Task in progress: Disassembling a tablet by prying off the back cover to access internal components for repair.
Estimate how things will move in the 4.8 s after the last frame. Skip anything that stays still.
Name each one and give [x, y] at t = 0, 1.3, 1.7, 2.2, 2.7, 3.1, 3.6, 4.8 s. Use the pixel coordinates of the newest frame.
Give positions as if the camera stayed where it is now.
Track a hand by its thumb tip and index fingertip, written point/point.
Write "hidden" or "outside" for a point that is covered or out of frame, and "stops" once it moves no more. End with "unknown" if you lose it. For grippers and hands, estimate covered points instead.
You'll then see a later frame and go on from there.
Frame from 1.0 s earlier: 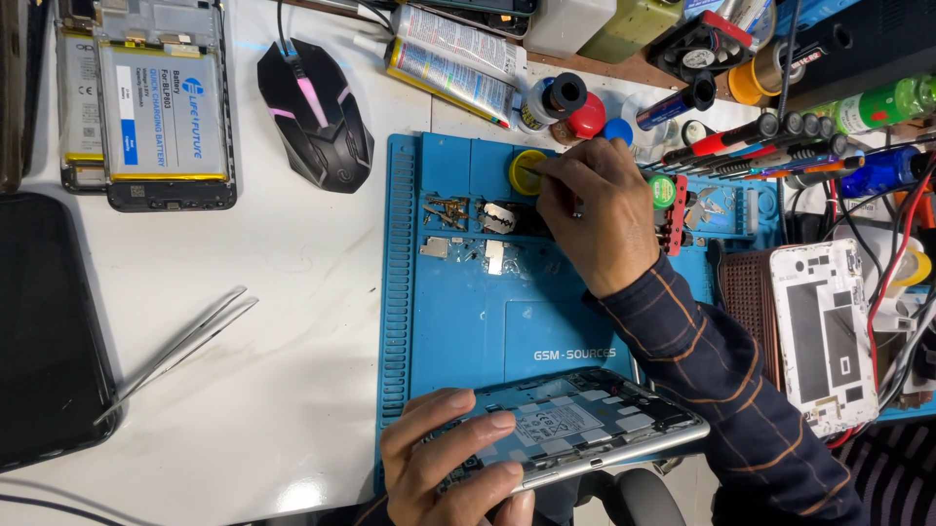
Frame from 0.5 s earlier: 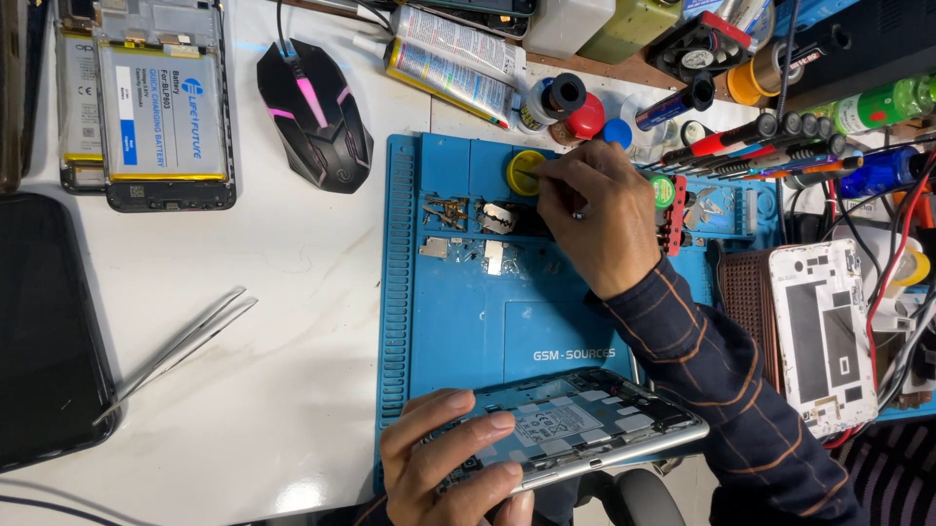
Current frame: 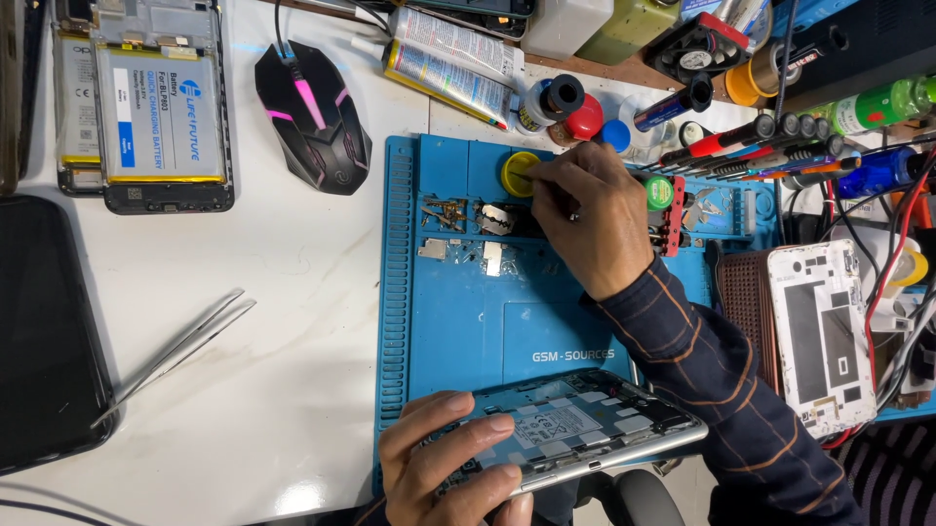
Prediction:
black-screened tablet with exposed back: [560, 430] [562, 431] [576, 451] [591, 501] [566, 432] [533, 410] [554, 439] [554, 439]
thin metal tool with white tip: [537, 183] [542, 184] [603, 232] [676, 313] [555, 157] [627, 192] [706, 415] [682, 425]
left hand: [519, 485]/[511, 467] [520, 488]/[510, 472] [522, 501]/[516, 476] outside/[525, 500] [486, 363]/[473, 336] [454, 293]/[444, 278] [586, 163]/[613, 128] [636, 87]/[680, 36]
right hand: [543, 182]/[534, 170] [543, 188]/[535, 177] [620, 231]/[599, 220] [683, 306]/[673, 306] [563, 158]/[559, 155] [637, 189]/[629, 183] [717, 420]/[697, 411] [692, 437]/[686, 418]

